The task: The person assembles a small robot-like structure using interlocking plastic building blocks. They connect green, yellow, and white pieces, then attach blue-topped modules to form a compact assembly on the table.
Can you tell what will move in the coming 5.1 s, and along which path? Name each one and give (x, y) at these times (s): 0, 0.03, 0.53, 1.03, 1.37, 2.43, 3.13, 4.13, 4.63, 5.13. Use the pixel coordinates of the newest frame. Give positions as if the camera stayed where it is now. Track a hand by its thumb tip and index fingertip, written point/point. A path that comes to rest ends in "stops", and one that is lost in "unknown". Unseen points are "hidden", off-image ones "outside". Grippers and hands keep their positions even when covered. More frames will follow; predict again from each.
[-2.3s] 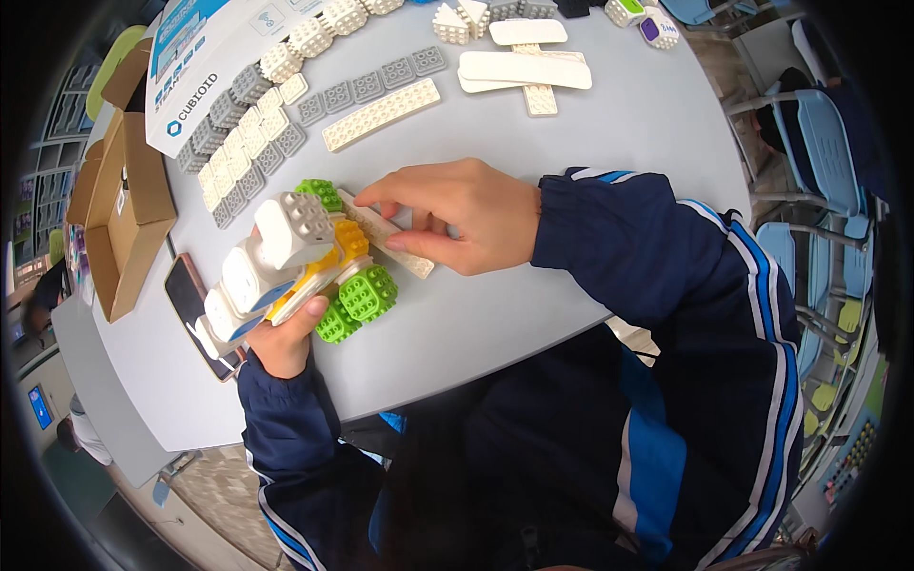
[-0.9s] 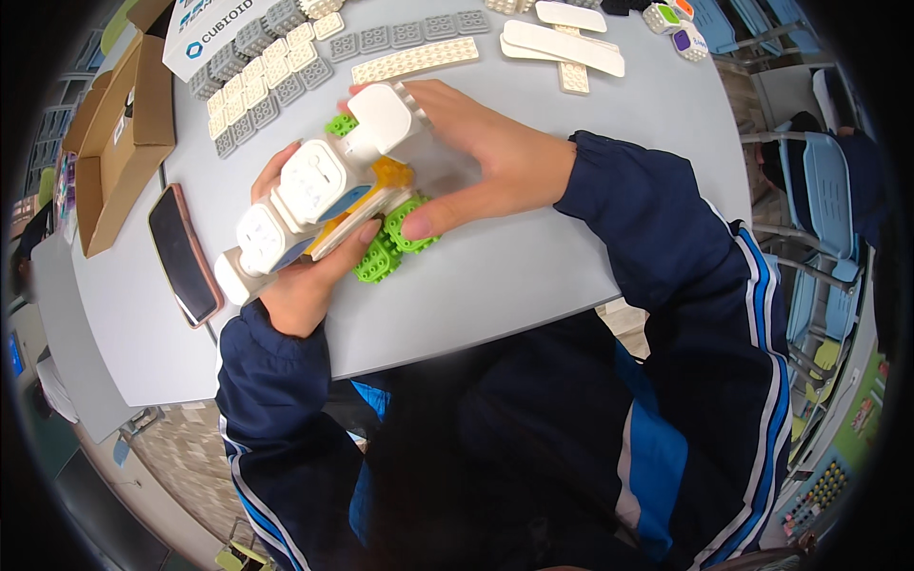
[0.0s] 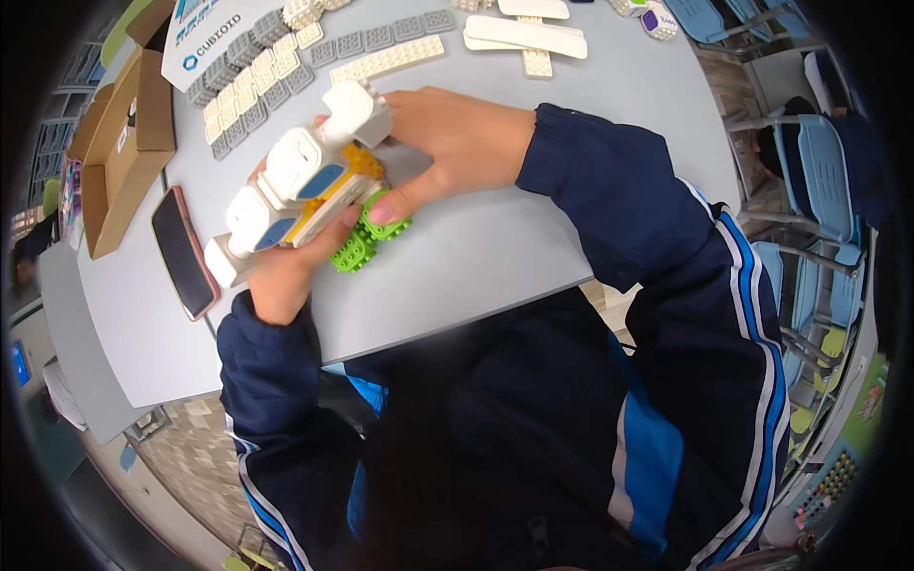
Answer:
green, yellow and white block robot: (321, 193) (321, 192) (333, 174) (312, 157) (306, 172) (306, 193) (287, 218) (291, 203) (292, 209) (286, 198)
long white studded plate: (387, 61) (387, 61) (387, 61) (387, 61) (387, 61) (381, 80) (353, 164) hidden hidden (358, 162)
left hand: (353, 221)/(310, 168) (352, 220)/(305, 164) (323, 210)/(269, 153) (288, 198)/(253, 153) (326, 260)/(284, 208) (338, 263)/(276, 184) (308, 279)/(250, 194) (313, 276)/(256, 204) (325, 282)/(262, 208) (282, 275)/(240, 201)
right hand: (379, 223)/(352, 134) (376, 224)/(343, 133) (414, 172)/(404, 130) (388, 225)/(386, 206) (378, 251)/(358, 232) (411, 96)/(398, 83) (399, 214)/(378, 193) (392, 236)/(352, 202) (396, 229)/(356, 209) (392, 226)/(346, 207)

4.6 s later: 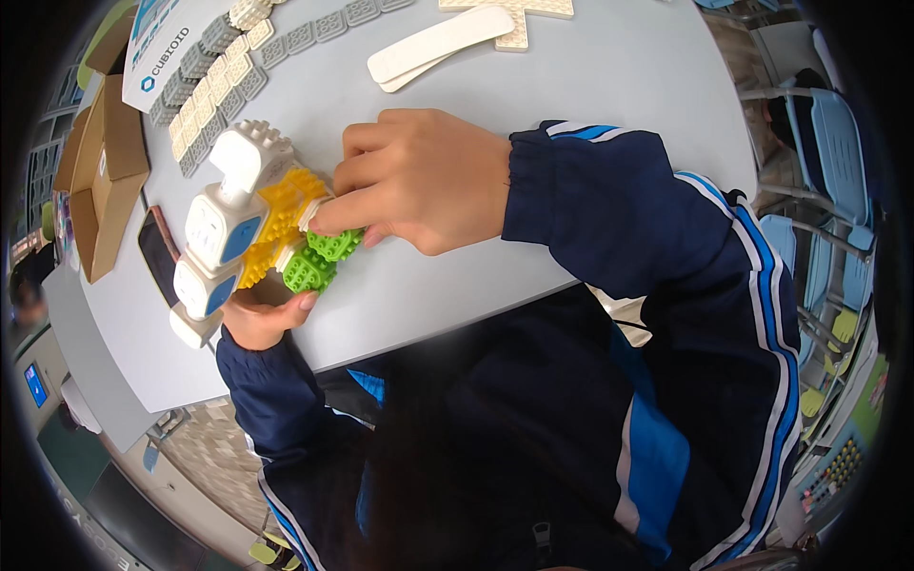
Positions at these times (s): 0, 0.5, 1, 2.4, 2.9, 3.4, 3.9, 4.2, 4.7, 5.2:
green, yellow and white block robot: (264, 228) (256, 218) (257, 217) (255, 217) (254, 212) (242, 220) (240, 221) (244, 214) (261, 219) (277, 216)
long white studded plate: hidden (321, 176) (321, 176) (332, 208) (331, 205) hidden hidden hidden hidden hidden
left hand: (310, 296)/(240, 224) (265, 293)/(218, 220) (270, 282)/(221, 220) (316, 276)/(295, 257) (320, 277)/(300, 254) (283, 292)/(254, 280) (282, 295)/(261, 270) (286, 294)/(265, 272) (250, 275)/(228, 233) (259, 260)/(241, 219)
right hand: (373, 242)/(326, 227) (366, 241)/(311, 230) (300, 162)/(259, 150) (309, 150)/(269, 147) (320, 148)/(265, 142) (319, 195)/(266, 169) (330, 183)/(275, 193) (325, 195)/(279, 186) (318, 184)/(282, 162) (331, 174)/(304, 151)

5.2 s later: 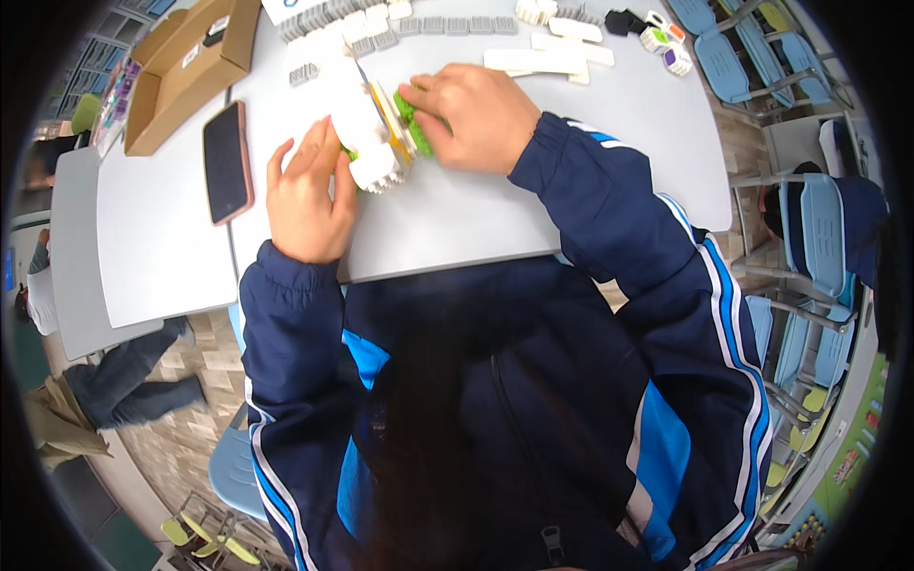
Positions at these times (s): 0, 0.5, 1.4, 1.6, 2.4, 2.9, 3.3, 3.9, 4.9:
green, yellow and white block robot: (374, 131) (377, 125) (404, 185) (409, 205) (436, 207) (415, 190) (443, 200) (439, 218) (352, 181)
long white studded plate: hidden hidden hidden (385, 135) (410, 135) hidden hidden hidden (408, 65)
long white studded plate: hidden hidden (394, 121) (397, 150) (418, 159) (382, 140) (408, 163) (408, 181) (467, 103)
left hand: (340, 160)/(341, 123) (366, 177)/(323, 132) (425, 307)/(308, 116) (442, 312)/(300, 151) (401, 262)/(319, 173) (462, 308)/(302, 143) (491, 304)/(311, 166) (513, 311)/(374, 206) (245, 233)/(299, 142)
right hand: (433, 117)/(415, 96) (431, 163)/(423, 86) (452, 183)/(430, 96) (457, 207)/(419, 100) (466, 185)/(453, 117) (487, 269)/(410, 99) (438, 261)/(401, 120) (431, 230)/(425, 137) (507, 218)/(437, 92)

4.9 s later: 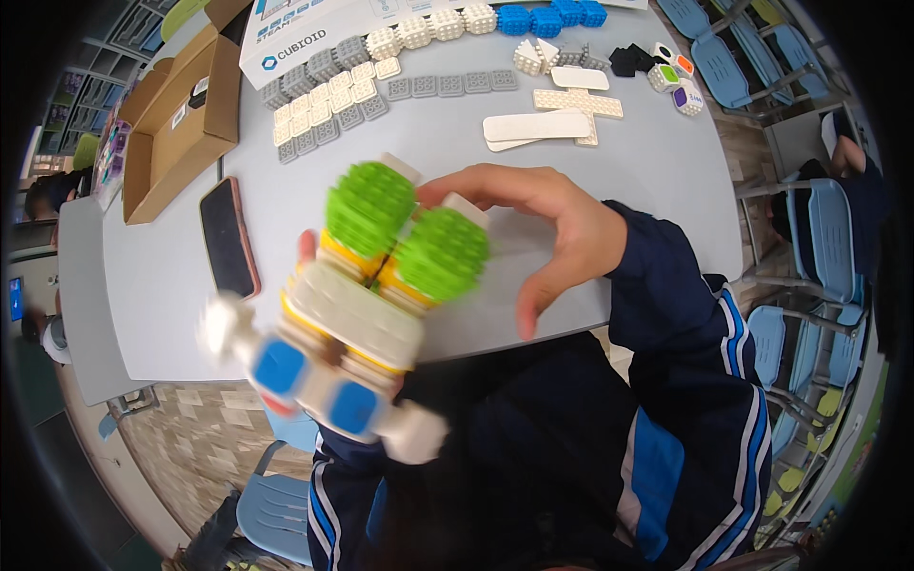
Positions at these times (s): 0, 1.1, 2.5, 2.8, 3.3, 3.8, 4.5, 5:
green, yellow and white block robot: (357, 307) (360, 353) (327, 294) (381, 305) (402, 298) (392, 256) (389, 219) (394, 208)
long white studded plate: (400, 170) (328, 257) (290, 172) (351, 172) (354, 220) hidden hidden hidden
long white studded plate: (466, 210) (408, 286) (378, 197) (433, 187) hidden hidden hidden hidden
left hand: (262, 355)/(301, 245) (262, 352)/(316, 228) (284, 360)/(313, 258) (344, 423)/(307, 262) (442, 421)/(310, 249) (355, 247)/(350, 193) (329, 217)/(341, 182) (367, 250)/(363, 210)
right hand: (509, 339)/(433, 205) (392, 378)/(412, 254) (424, 331)/(400, 204) (486, 455)/(482, 144) (448, 409)/(475, 234) (519, 331)/(497, 190) (458, 229)/(429, 158) (445, 205)/(430, 179)

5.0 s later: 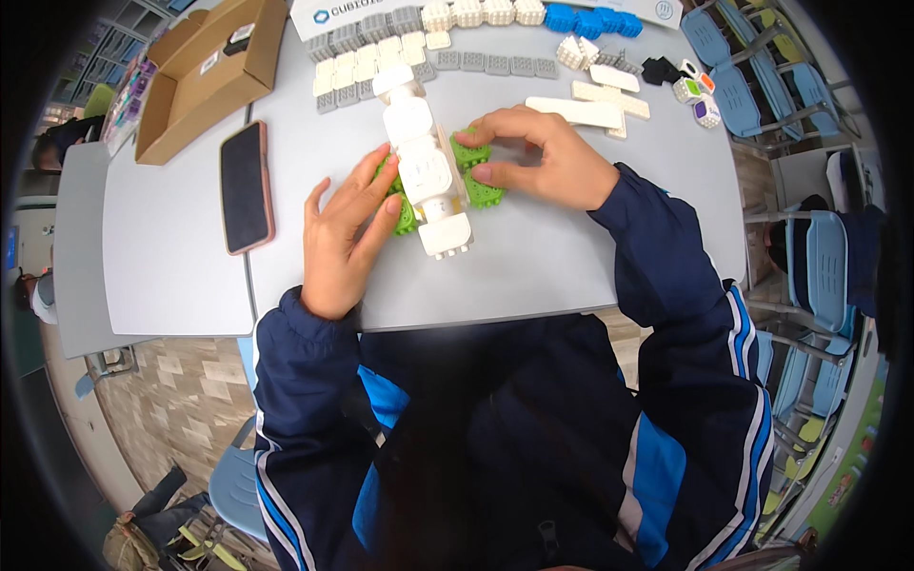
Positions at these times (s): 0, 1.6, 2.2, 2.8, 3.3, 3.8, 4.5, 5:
green, yellow and white block robot: (431, 168) (433, 152) (431, 110) (421, 113) (425, 118) (434, 140) stops
left hand: (397, 207)/(397, 167) (386, 138)/(386, 108) (391, 193)/(385, 103) (402, 188)/(383, 112) (411, 195)/(387, 120) (432, 232)/(415, 98) (437, 220)/(407, 113) (434, 222)/(406, 115)
right hand: (484, 171)/(471, 145) (479, 209)/(470, 174) (463, 185)/(465, 143) (466, 180)/(503, 65) (444, 195)/(469, 85) (474, 213)/(458, 94) (477, 215)/(462, 102) (472, 216)/(457, 102)

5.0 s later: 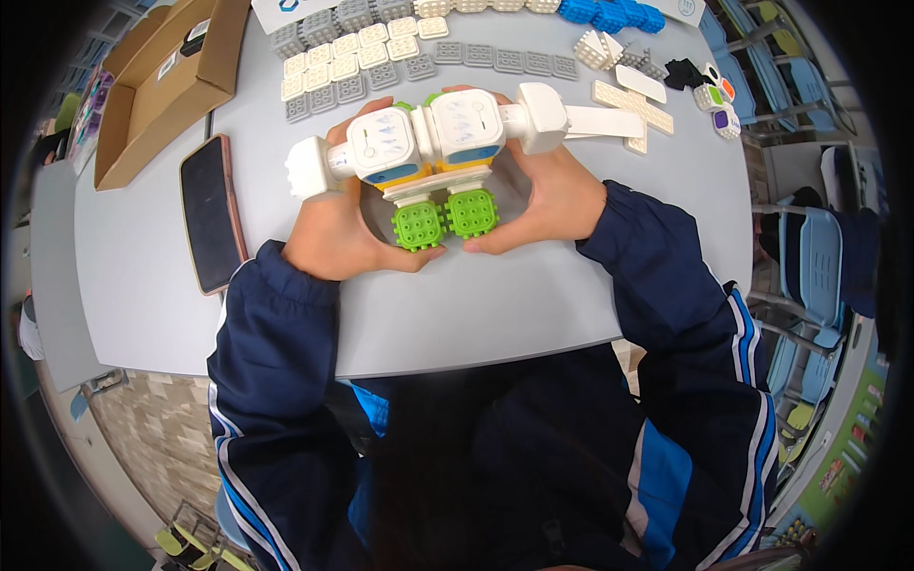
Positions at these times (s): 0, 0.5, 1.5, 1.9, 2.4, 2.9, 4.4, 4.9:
right hand: (473, 244)/(455, 108) (479, 238)/(461, 101) (473, 241)/(458, 106) (473, 242)/(457, 110) (472, 243)/(459, 110) (494, 259)/(467, 107) (489, 222)/(477, 125) (489, 173)/(473, 119)

